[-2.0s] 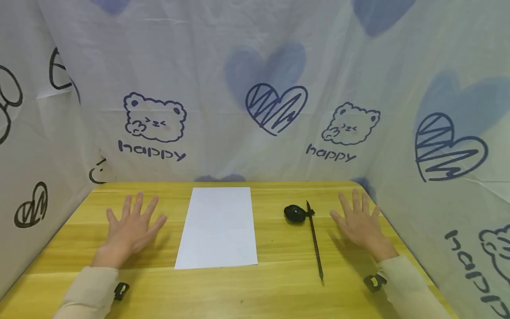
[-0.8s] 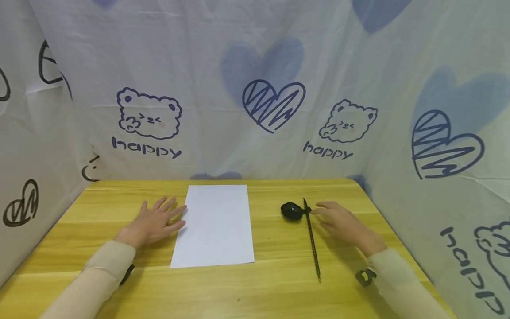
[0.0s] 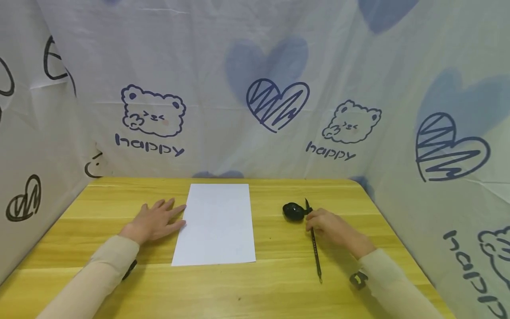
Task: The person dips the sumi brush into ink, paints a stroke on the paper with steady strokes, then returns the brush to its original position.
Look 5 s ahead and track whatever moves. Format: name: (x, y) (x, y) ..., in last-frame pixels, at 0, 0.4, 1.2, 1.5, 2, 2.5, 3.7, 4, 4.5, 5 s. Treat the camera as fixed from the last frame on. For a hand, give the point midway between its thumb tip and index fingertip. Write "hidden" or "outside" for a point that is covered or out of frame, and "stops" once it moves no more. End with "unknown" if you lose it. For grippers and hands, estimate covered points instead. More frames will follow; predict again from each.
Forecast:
black sumi brush: (314, 239) (314, 239) (313, 238) (313, 237) (312, 232) (311, 224) (306, 203) (309, 191) (309, 183) (311, 179)
right hand: (307, 225) (306, 228) (305, 227) (305, 228) (305, 222) (304, 218) (300, 200) (300, 196) (301, 191) (301, 186)

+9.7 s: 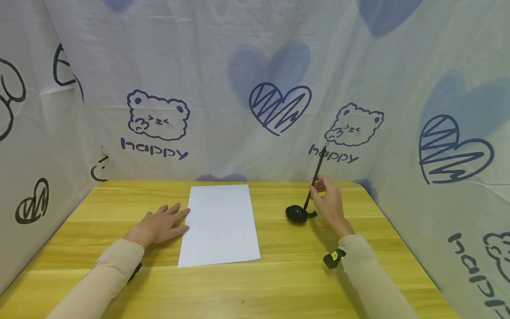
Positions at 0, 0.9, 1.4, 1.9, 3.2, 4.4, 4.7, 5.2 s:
black sumi brush: (315, 179) (315, 178) (316, 179) (316, 177) (314, 178) (317, 177) (314, 172) (299, 168)
right hand: (307, 182) (307, 181) (308, 182) (308, 179) (306, 180) (309, 178) (306, 175) (291, 172)

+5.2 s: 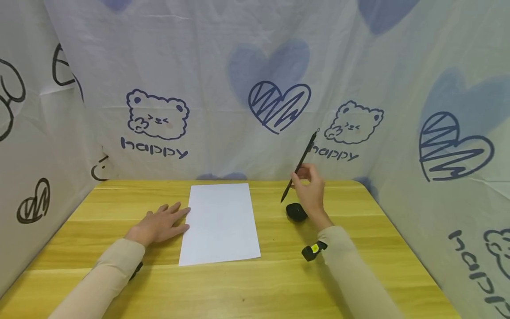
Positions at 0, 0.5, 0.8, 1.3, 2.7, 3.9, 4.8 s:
black sumi brush: (299, 167) (287, 167) (279, 167) (264, 167) (217, 179) (206, 185) (206, 186)
right hand: (291, 170) (279, 171) (270, 171) (258, 171) (214, 182) (204, 187) (204, 189)

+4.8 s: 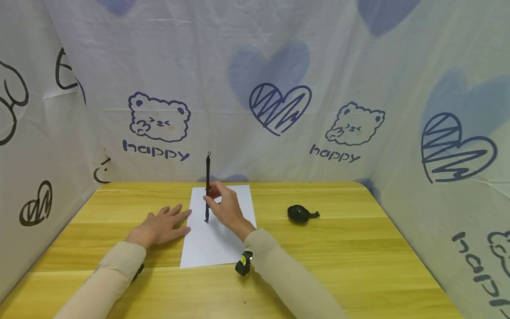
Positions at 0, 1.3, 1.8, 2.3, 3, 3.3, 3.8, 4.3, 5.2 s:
black sumi brush: (207, 188) (208, 189) (209, 188) (210, 188) (212, 187) (213, 187) (215, 186) (218, 186) (221, 184)
right hand: (205, 191) (206, 191) (206, 191) (208, 191) (210, 190) (211, 190) (212, 189) (215, 189) (219, 188)

